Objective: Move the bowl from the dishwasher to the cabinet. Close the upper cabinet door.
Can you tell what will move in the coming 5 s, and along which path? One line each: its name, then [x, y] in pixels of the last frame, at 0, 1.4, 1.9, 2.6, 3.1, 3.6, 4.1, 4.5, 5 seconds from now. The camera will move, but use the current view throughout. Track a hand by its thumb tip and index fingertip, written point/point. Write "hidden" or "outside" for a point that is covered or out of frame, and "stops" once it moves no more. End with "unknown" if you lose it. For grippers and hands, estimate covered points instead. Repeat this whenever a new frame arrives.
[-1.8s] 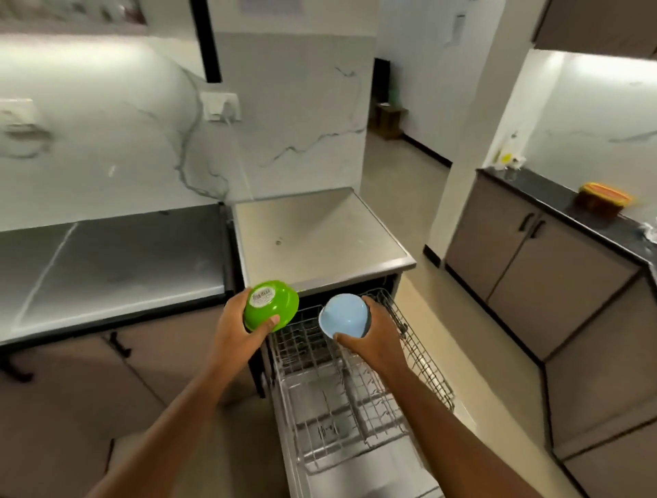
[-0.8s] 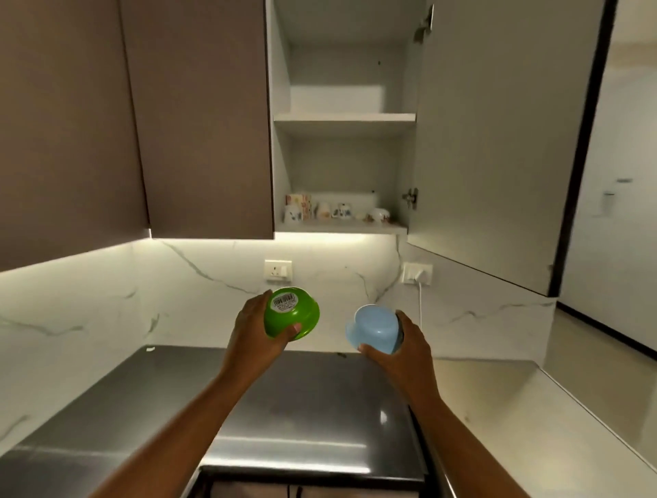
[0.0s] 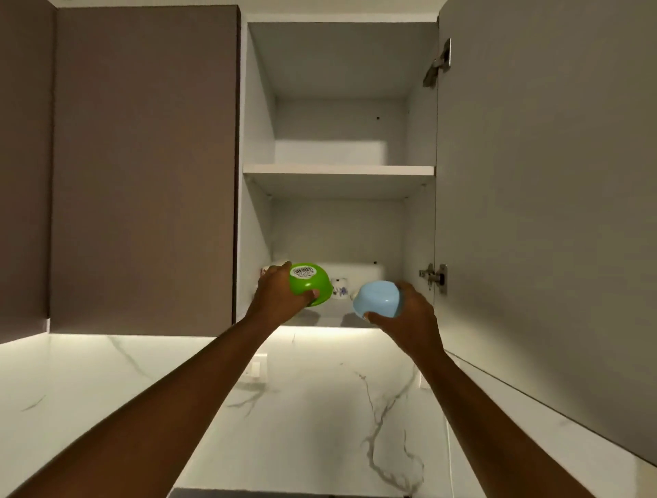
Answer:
green bowl: [309, 284] [327, 297] [322, 296] stops
light blue bowl: [377, 300] [354, 302] stops
brown ribbed cabinet door with a taped drawing: [549, 205] [549, 205] [549, 205] [549, 205] [549, 205] [549, 205] [549, 205] [549, 205] [606, 127]
left hand: [317, 294]/[289, 263] [330, 296]/[314, 290] [324, 297]/[304, 282] [331, 297]/[317, 278] [310, 320]/[293, 288] [267, 391]/[239, 321] [311, 426]/[263, 329] outside/[393, 371] outside/[392, 422]
right hand: [365, 315]/[393, 284] [349, 311]/[367, 293] [349, 312]/[367, 290] [375, 289]/[386, 280] [370, 305]/[389, 290] [341, 395]/[378, 353] [491, 437]/[532, 331] outside outside

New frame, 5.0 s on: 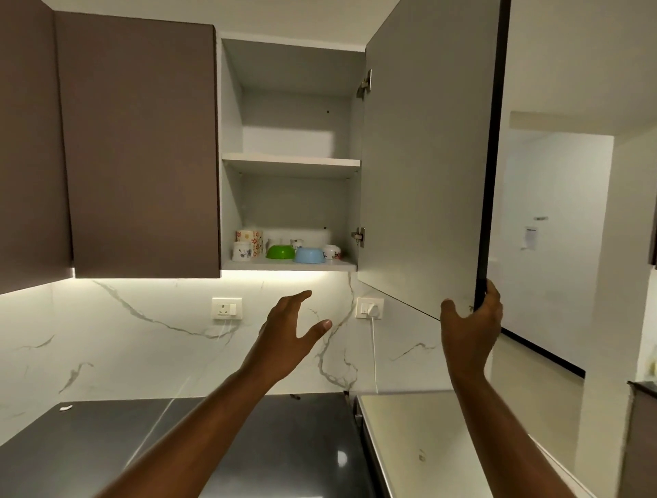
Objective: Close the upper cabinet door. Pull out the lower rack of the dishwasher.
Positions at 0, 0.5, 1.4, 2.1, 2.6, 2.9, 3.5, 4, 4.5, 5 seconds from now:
brown ribbed cabinet door with a taped drawing: [429, 154] [336, 160] [309, 169] [314, 182] [309, 185] [302, 256] [302, 256] [302, 256] hidden hidden
left hand: [328, 320]/[309, 288] [275, 290]/[272, 271] [213, 281]/[219, 280] [221, 281]/[214, 283] [219, 288]/[219, 290] [212, 323]/[207, 317] [236, 442]/[235, 424] outside outside outside
right hand: [446, 301]/[483, 282] [272, 313]/[297, 278] [219, 317]/[220, 274] [205, 303]/[224, 272] [217, 310]/[225, 274] [234, 333]/[236, 302] [286, 446]/[294, 412] outside outside outside

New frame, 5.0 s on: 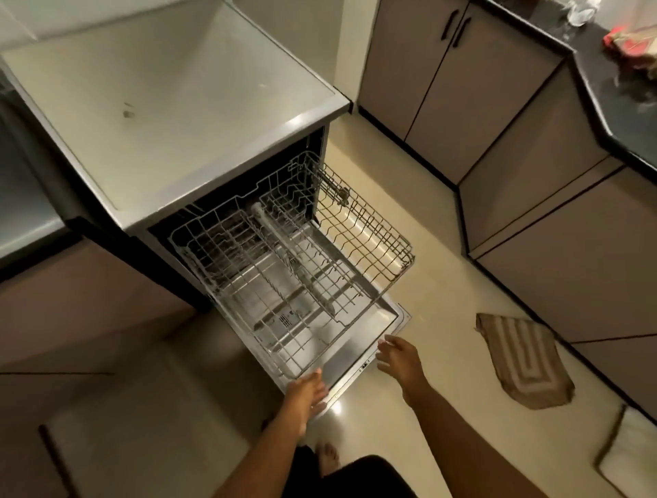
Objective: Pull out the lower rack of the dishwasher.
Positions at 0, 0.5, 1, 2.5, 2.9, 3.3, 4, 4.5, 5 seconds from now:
wire dishwasher rack with spray arm: [293, 262] [291, 252] [281, 233] [246, 196] stops
wire dishwasher plate rack: hidden hidden hidden [252, 227] [252, 227] [252, 227] [259, 234] [284, 261] [306, 293]
left hand: [319, 374]/[324, 380] [313, 359]/[316, 360] [291, 345]/[292, 335] [220, 233]/[214, 225] [230, 243]/[214, 237] [252, 266]/[239, 252] [273, 270]/[259, 250] [311, 321]/[303, 298] [360, 362]/[343, 345]
right hand: [379, 343]/[380, 341] [371, 290]/[367, 299] [344, 288]/[339, 287] [265, 197]/[262, 201] [272, 217]/[268, 207] [274, 245]/[263, 228] [285, 271]/[269, 247] [331, 318]/[310, 292] [365, 357]/[345, 330]

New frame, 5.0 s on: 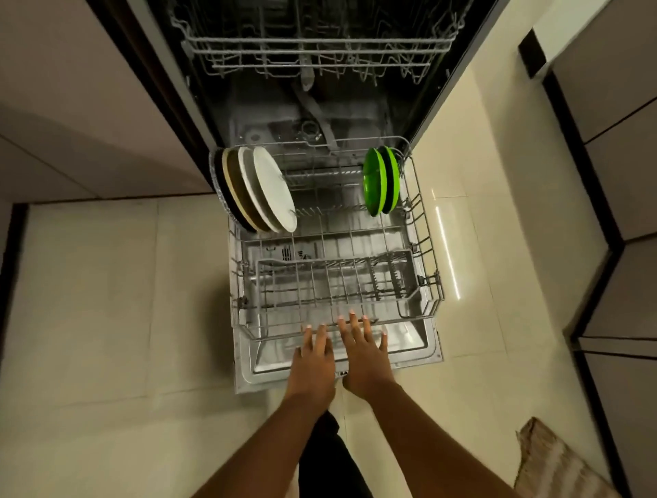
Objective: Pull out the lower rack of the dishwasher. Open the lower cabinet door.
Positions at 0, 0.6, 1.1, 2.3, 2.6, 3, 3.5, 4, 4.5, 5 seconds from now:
brown cabinet door with black handle: [92, 103] [92, 103] [92, 103] [108, 90] [101, 88] [84, 96] [47, 108] [82, 122] [105, 114] [93, 107]
left hand: [335, 370]/[327, 332] [277, 362]/[277, 321] [60, 289]/[55, 232] outside outside outside outside outside outside outside
right hand: [345, 369]/[343, 315] [311, 364]/[309, 321] [141, 273]/[146, 226] outside outside outside outside outside outside/[2, 97] outside

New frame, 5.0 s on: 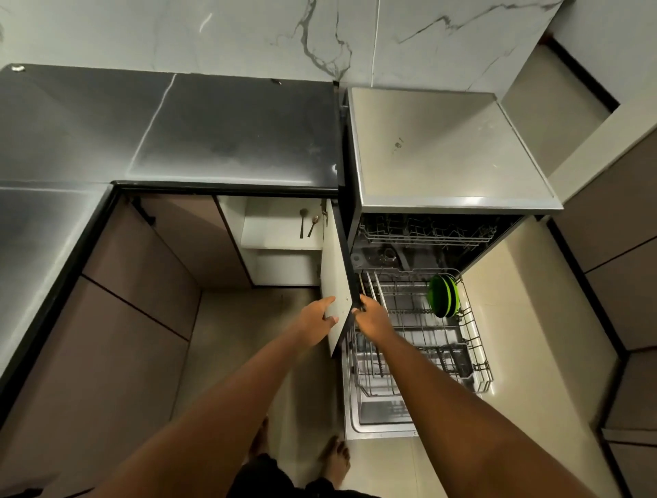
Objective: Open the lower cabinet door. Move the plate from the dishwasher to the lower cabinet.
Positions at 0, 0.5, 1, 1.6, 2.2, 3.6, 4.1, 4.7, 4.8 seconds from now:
white plate: [381, 291] [381, 291] [381, 291] [381, 291] [382, 294] [390, 332] [376, 362] stops
left hand: [335, 318]/[330, 296] [337, 289]/[341, 273] [399, 323]/[410, 311] [417, 304]/[409, 296] [379, 315]/[375, 311] [379, 318]/[378, 321] [367, 342]/[365, 345] stops
right hand: [356, 309]/[362, 293] [372, 301]/[375, 290] [443, 351]/[442, 341] [457, 324]/[453, 325] [394, 308]/[395, 304] [397, 349]/[398, 349] [398, 313]/[398, 312] [376, 293]/[380, 301] [385, 296]/[385, 298]

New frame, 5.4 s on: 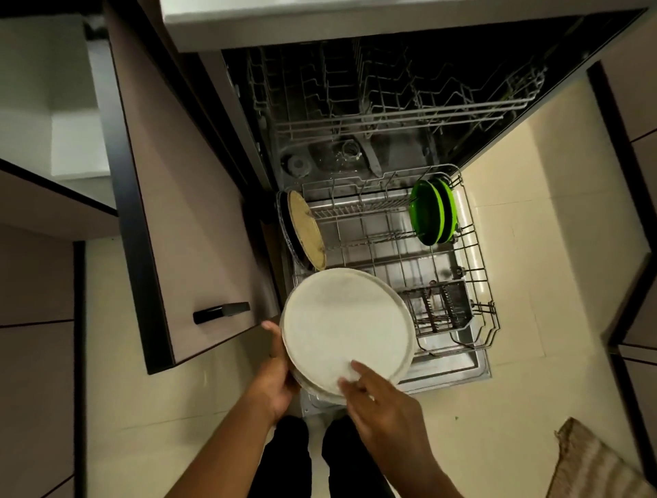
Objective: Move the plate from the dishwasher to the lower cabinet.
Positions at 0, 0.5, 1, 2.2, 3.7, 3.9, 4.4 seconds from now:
white plate: [331, 390] [328, 355] [321, 348] [342, 344] [314, 364] [315, 365] [347, 356]
white plate: [348, 331] [332, 346] [325, 343] [340, 340] [320, 363] [321, 364] [348, 353]
tan speckled plate: [306, 230] [306, 230] [306, 230] [370, 276] [324, 361] [323, 363] [348, 351]
grey speckled plate: [287, 232] [287, 232] [287, 232] [287, 232] [286, 221] [292, 220] [393, 263]
left hand: [268, 317]/[308, 328] [247, 332]/[309, 339] [290, 340]/[304, 342] [301, 332]/[319, 336] [284, 355]/[299, 354] [284, 359]/[299, 359] [302, 345]/[318, 345]
right hand: [351, 395]/[343, 384] [326, 432]/[320, 416] [336, 345]/[338, 352] [384, 333]/[377, 320] [284, 245]/[299, 241] [301, 237]/[306, 240] [424, 305]/[429, 291]

